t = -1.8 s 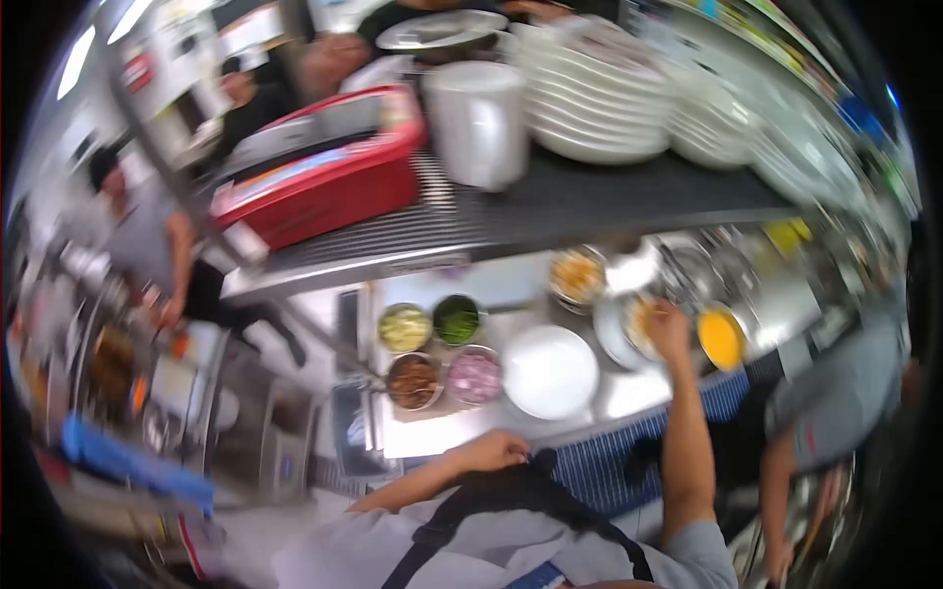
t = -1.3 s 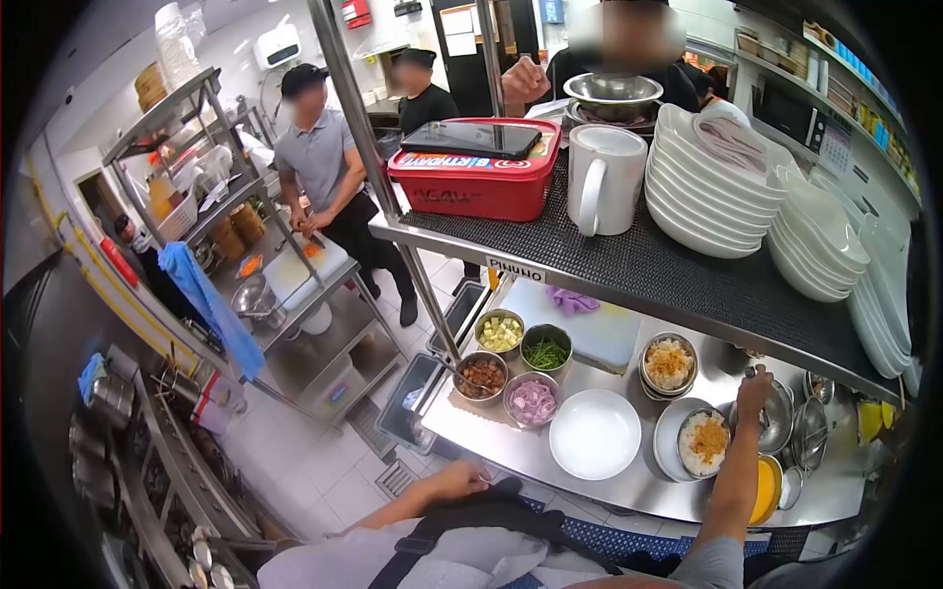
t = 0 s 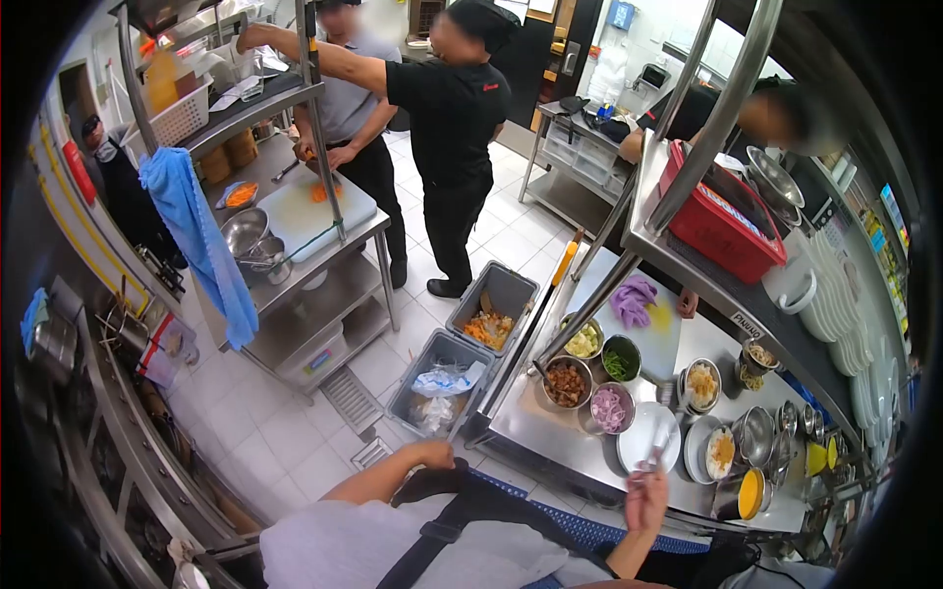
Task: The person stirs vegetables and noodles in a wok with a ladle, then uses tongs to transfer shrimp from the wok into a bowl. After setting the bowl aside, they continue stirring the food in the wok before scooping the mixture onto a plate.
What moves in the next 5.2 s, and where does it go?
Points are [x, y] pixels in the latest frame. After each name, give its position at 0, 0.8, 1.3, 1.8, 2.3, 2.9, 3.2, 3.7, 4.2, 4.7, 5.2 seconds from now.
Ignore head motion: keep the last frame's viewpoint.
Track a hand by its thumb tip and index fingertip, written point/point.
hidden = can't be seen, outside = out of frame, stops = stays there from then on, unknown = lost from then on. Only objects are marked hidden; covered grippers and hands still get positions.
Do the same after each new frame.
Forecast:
metal tongs: [654, 454] [412, 436] [216, 398] [136, 274] [199, 239] [184, 232] [143, 224] [142, 185] [155, 175] stops
small steel bowl: hidden hidden hidden hidden hidden hidden [204, 74] [204, 74] [204, 74] [186, 73] [165, 73]
left hand: [448, 471]/[448, 466] [348, 486]/[344, 488] [269, 459]/[274, 467] [220, 438]/[225, 440] [163, 416]/[169, 419] [140, 312]/[146, 317] [149, 224]/[156, 226] [147, 181]/[149, 185] stops
right hand: [649, 478]/[654, 459] [414, 485]/[409, 467] [231, 420]/[239, 419] [141, 293]/[150, 293] [201, 246]/[210, 234] [181, 243]/[189, 237] [146, 230]/[151, 223] [139, 126]/[137, 123] [185, 76]/[190, 72] [199, 74]/[202, 71] [160, 79]/[162, 75]

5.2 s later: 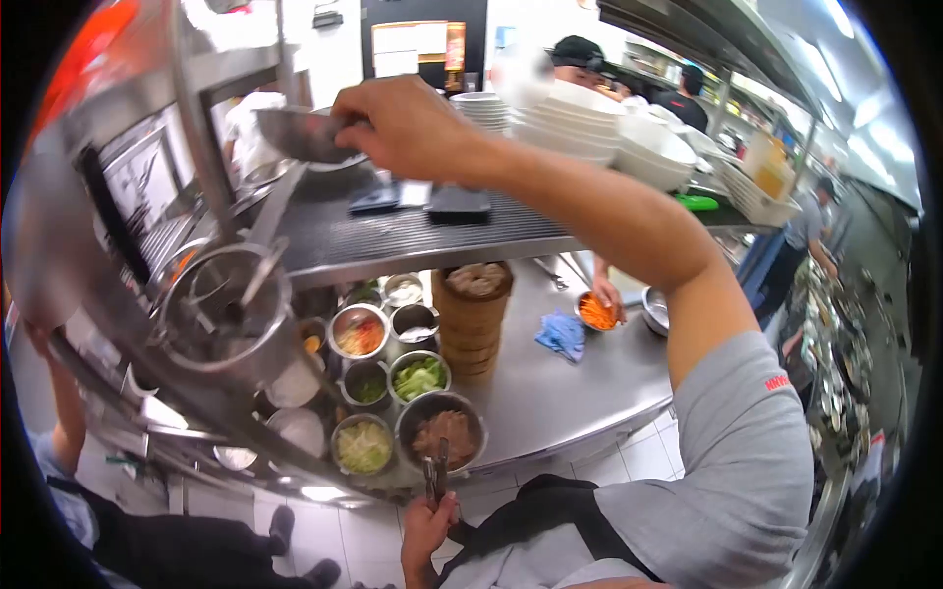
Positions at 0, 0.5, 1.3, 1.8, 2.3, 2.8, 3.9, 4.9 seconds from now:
metal tongs: [436, 474] [604, 398] [764, 369] [778, 349] [773, 328] [828, 316] [826, 296] [841, 319]
small steel bowl: [305, 134] [729, 378] [752, 400] [774, 371] [771, 349] [773, 306] [781, 281] [806, 279]
black wok: hidden hidden [847, 361] [847, 361] [847, 361] [847, 361] [840, 329] [827, 333]
stir-fried noodles and vegetables: hidden hidden [844, 365] [844, 365] [844, 365] [844, 365] [837, 329] [829, 329]
left hand: [452, 493]/[456, 505] [615, 417]/[615, 428] [768, 378]/[755, 386] [765, 349]/[761, 358] [765, 339]/[763, 341] [769, 297]/[767, 295] [776, 273]/[773, 273] [801, 270]/[799, 270]
right hand: [345, 142]/[347, 128] [741, 394]/[735, 385] [753, 384]/[750, 388] [776, 362]/[774, 368] [778, 339]/[774, 342] [823, 314]/[822, 320] [822, 302]/[825, 304] [837, 322]/[838, 324]

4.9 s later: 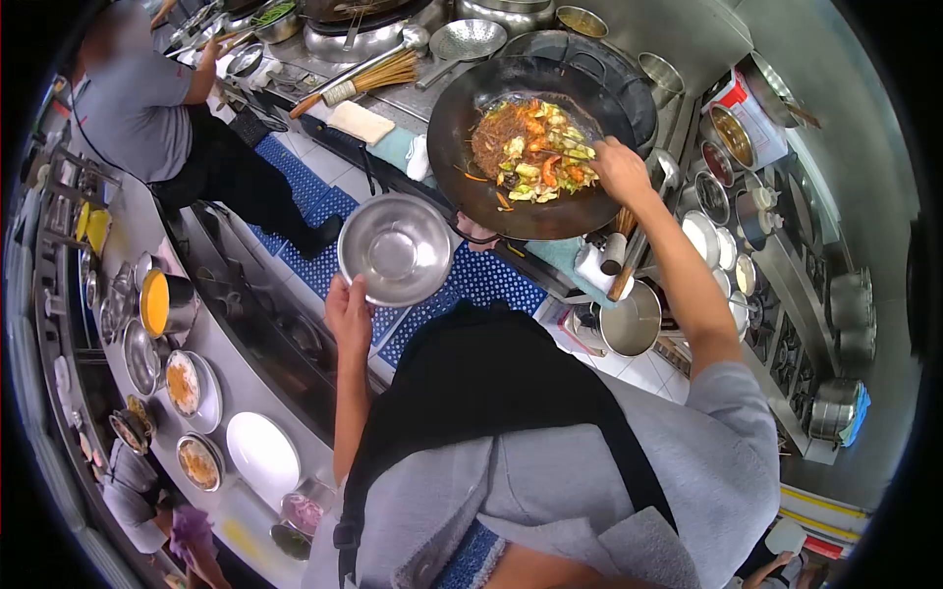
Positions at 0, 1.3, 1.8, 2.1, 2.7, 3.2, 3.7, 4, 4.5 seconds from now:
metal tongs: [584, 127] [561, 131] [590, 147] [569, 152] [563, 135] [569, 142] [572, 136] [587, 151] [612, 118]
small steel bowl: [395, 249] [495, 148] [493, 157] [491, 153] [487, 159] [482, 156] [501, 159] [502, 170] [464, 167]
orange shrimp: hidden [505, 148] [502, 166] [503, 161] [497, 160] [489, 158] [499, 170] [502, 174] [465, 171]
orange shrimp: hidden hidden hidden hidden hidden [537, 147] [521, 154] [522, 179] [483, 175]
left hand: [358, 274]/[362, 286] [472, 162]/[470, 170] [464, 173]/[466, 177] [464, 170]/[465, 176] [456, 181]/[464, 189] [452, 174]/[454, 185] [471, 169]/[468, 178] [463, 175]/[468, 179] [433, 179]/[432, 189]
right hand: [595, 162]/[599, 155] [602, 144]/[600, 128] [613, 168]/[604, 147] [600, 167]/[599, 158] [590, 145]/[590, 146] [598, 149]/[599, 149] [618, 143]/[609, 133] [614, 165]/[604, 142] [634, 136]/[635, 125]

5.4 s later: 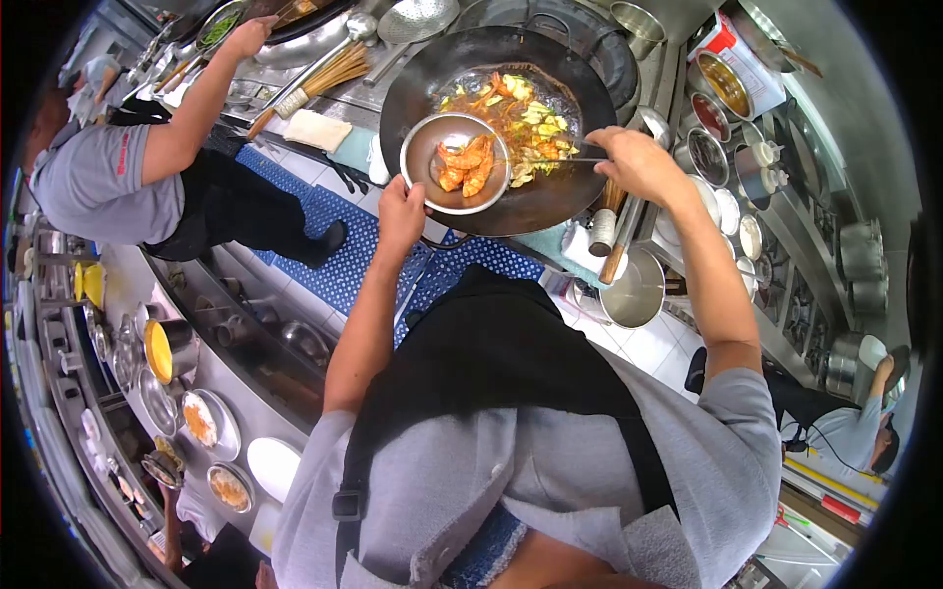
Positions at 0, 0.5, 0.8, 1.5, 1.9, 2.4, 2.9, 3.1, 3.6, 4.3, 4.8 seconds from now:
metal tongs: [564, 153] [590, 124] [567, 149] [585, 149] [582, 150] [548, 117] [594, 102] [544, 140] [518, 153] [495, 163] [558, 141]
small steel bowl: [455, 163] [421, 164] [422, 153] [441, 161] [441, 164] [482, 166] [434, 169] [410, 144] [410, 131] [406, 144] [401, 148]
stir-fried noodles and vegetables: [519, 128] [519, 128] [519, 128] [519, 128] [519, 128] [519, 128] [519, 128] [512, 138] [500, 151] stops
orange shrimp: [449, 175] [416, 179] [419, 169] hidden hidden hidden hidden hidden hidden hidden hidden
orange shrimp: [479, 172] [441, 174] [445, 160] [461, 173] [460, 177] [498, 183] [454, 186] [435, 158] [436, 144] [431, 156] [426, 160]
orange shrimp: [463, 155] [428, 158] [429, 150] [448, 159] [448, 163] [488, 170] [440, 172] [418, 148] [418, 135] [415, 145] [408, 149]
orange shrimp: hidden [546, 152] [546, 152] [546, 152] [545, 151] [497, 149] [449, 141] [426, 113] [424, 100] [421, 111] [412, 117]
left hand: [419, 183]/[425, 186] [389, 187]/[390, 195] [389, 177]/[394, 185] [412, 178]/[410, 194] [414, 182]/[410, 198] [447, 177]/[445, 184] [399, 191]/[406, 191] [379, 174]/[386, 175] [377, 161]/[383, 165] [375, 172]/[381, 175] [372, 178]/[377, 179]
right hand: [599, 168]/[590, 141] [609, 131]/[611, 118] [596, 157]/[601, 152] [609, 156]/[620, 152] [609, 153]/[615, 151] [596, 131]/[590, 111] [611, 123]/[611, 111] [563, 151]/[574, 148] [533, 162]/[547, 158] [510, 173]/[514, 163] [581, 149]/[584, 137]

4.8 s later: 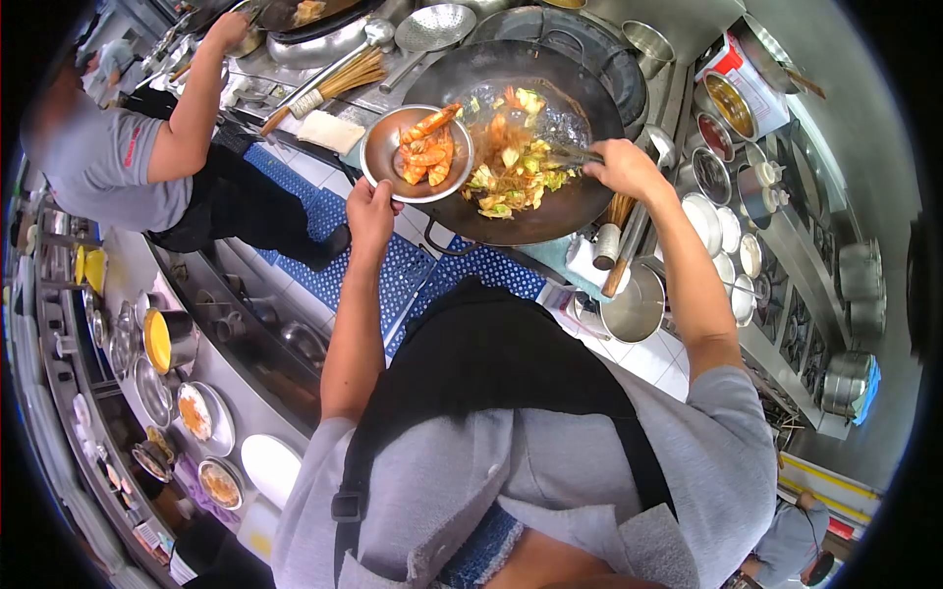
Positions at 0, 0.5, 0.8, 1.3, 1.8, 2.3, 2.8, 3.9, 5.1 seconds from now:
metal tongs: [569, 155] [514, 139] [537, 133] [545, 154] [525, 121] [553, 121] [564, 123] [569, 147] hidden
small steel bowl: [417, 153] [427, 160] [418, 165] [443, 162] [416, 159] [423, 154] [429, 155] [454, 151] [431, 94]
stir-fried noodles and vegetables: [514, 168] [515, 167] [514, 163] [521, 164] [514, 162] [523, 166] [523, 166] [523, 166] [533, 177]
orange shrimp: [441, 166] [449, 175] [436, 182] [459, 183] [434, 177] [443, 173] [447, 175] [475, 172] hidden
orange shrimp: [429, 124] [438, 134] [428, 142] [456, 140] [429, 135] [437, 127] [442, 132] [472, 128] hidden
orange shrimp: hidden hidden [492, 133] [466, 155] [436, 149] [444, 142] [452, 146] [482, 141] hidden
orange shrimp: [511, 99] [511, 99] [511, 99] [511, 99] [511, 99] [511, 99] [516, 106] [433, 148] hidden
left hand: [387, 181]/[392, 182] [397, 183]/[402, 187] [390, 188]/[393, 197] [409, 180]/[411, 185] [383, 181]/[386, 189] [391, 177]/[395, 183] [399, 176]/[401, 187] [418, 170]/[424, 174] [392, 128]/[396, 126]
right hand: [591, 163]/[594, 152] [535, 143]/[546, 143] [560, 143]/[563, 134] [571, 167]/[562, 140] [538, 131]/[549, 130] [560, 128]/[564, 117] [579, 136]/[585, 125] [597, 166]/[598, 146] [547, 174]/[554, 173]

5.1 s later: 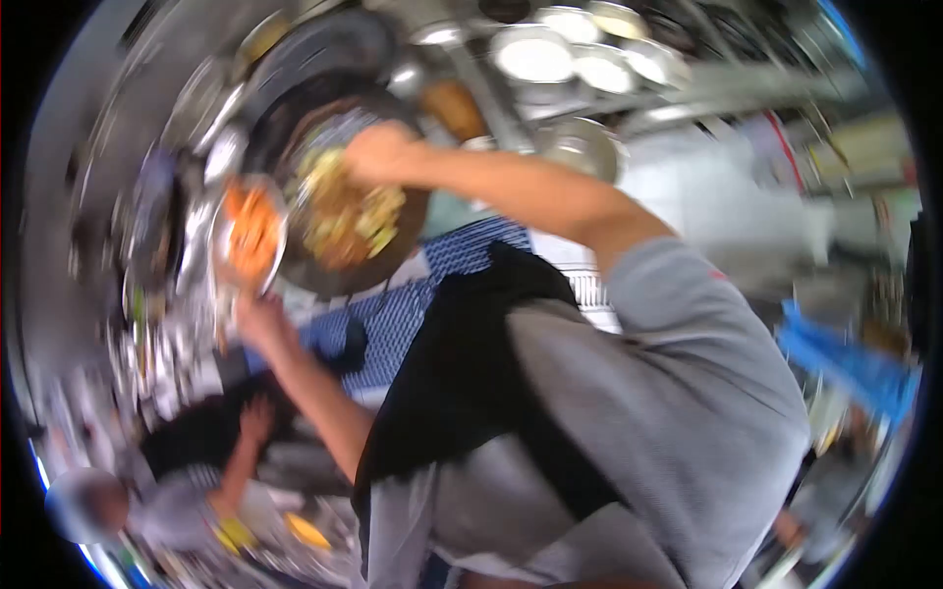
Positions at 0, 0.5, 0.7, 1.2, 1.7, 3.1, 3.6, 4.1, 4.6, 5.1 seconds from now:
metal tongs: hidden [354, 207] [345, 169] [325, 167] [349, 206] [324, 194] [332, 194] [259, 223] [286, 262] [352, 201]
small steel bowl: [248, 236] [221, 258] [227, 259] [235, 254] [236, 261] [251, 265] [254, 276] [287, 261] [293, 265] [292, 299]
stir-fried noodles and vegetables: [348, 209] [317, 225] [317, 223] [319, 222] [309, 228] [314, 225] [289, 248] [250, 305] stops
orange shrimp: hidden [244, 239] [250, 241] [257, 238] [258, 247] [274, 254] [276, 267] [307, 245] [317, 254] [308, 284]
orange shrimp: hidden [217, 225] [226, 224] [234, 221] [235, 229] [252, 238] [255, 249] hidden hidden hidden
orange shrimp: hidden [219, 269] [226, 273] [233, 268] [232, 275] [246, 279] [252, 291] [288, 275] [294, 282] [294, 317]
left hand: [255, 284]/[256, 279] [226, 303]/[230, 298] [232, 305]/[237, 299] [240, 297]/[244, 291] [240, 301]/[243, 297] [255, 304]/[263, 304] [262, 313]/[267, 309] [298, 298]/[302, 291] [306, 302]/[309, 292] [311, 332]/[314, 325]
right hand: [361, 187]/[367, 177] [367, 206]/[373, 187] [359, 174]/[367, 158] [341, 177]/[350, 159] [364, 200]/[360, 186] [343, 194]/[346, 179] [349, 186]/[361, 175] [288, 209]/[280, 190] [322, 254]/[302, 236] [379, 197]/[368, 180]

